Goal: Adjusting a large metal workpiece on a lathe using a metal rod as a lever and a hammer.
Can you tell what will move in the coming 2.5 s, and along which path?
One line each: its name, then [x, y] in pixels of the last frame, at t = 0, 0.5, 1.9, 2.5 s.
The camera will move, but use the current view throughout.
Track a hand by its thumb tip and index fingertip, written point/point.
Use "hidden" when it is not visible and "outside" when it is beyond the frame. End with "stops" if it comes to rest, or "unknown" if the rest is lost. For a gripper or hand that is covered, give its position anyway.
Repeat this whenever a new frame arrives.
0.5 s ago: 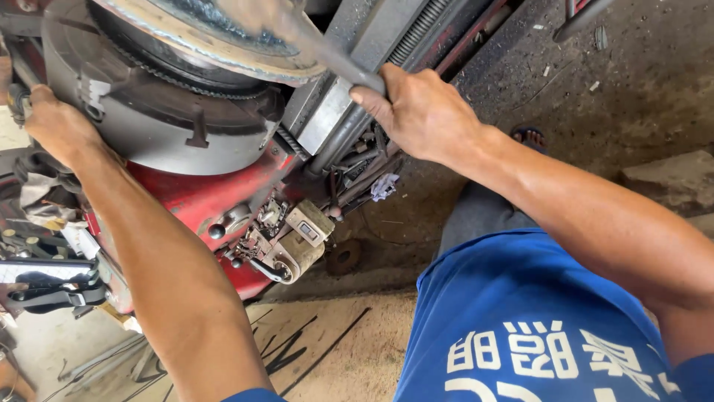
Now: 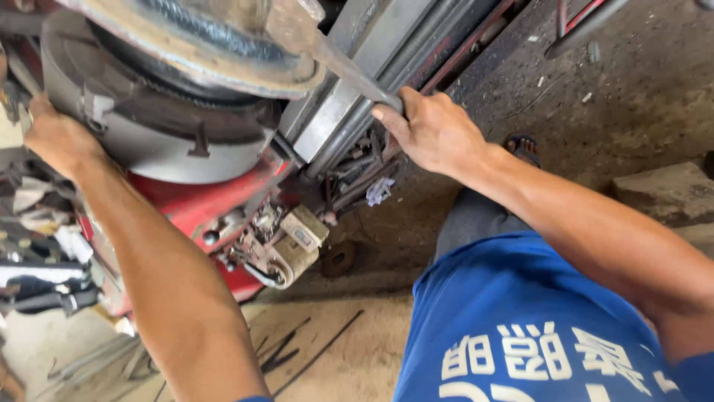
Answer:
metal-handled hammer: [329, 56] [309, 52] [397, 64] [523, 120]
large round lathe chuck: [158, 125] [158, 125] [164, 113] [205, 118]
large round rusty-rimmed metal workpiece: [201, 47] [201, 47] [215, 50] [245, 78]
left hand: [41, 108]/[60, 93] [56, 114]/[64, 92] [89, 143]/[124, 139] [145, 163]/[167, 153]
right hand: [378, 108]/[400, 125] [366, 105]/[400, 116] [428, 94]/[467, 110] [535, 149]/[554, 159]

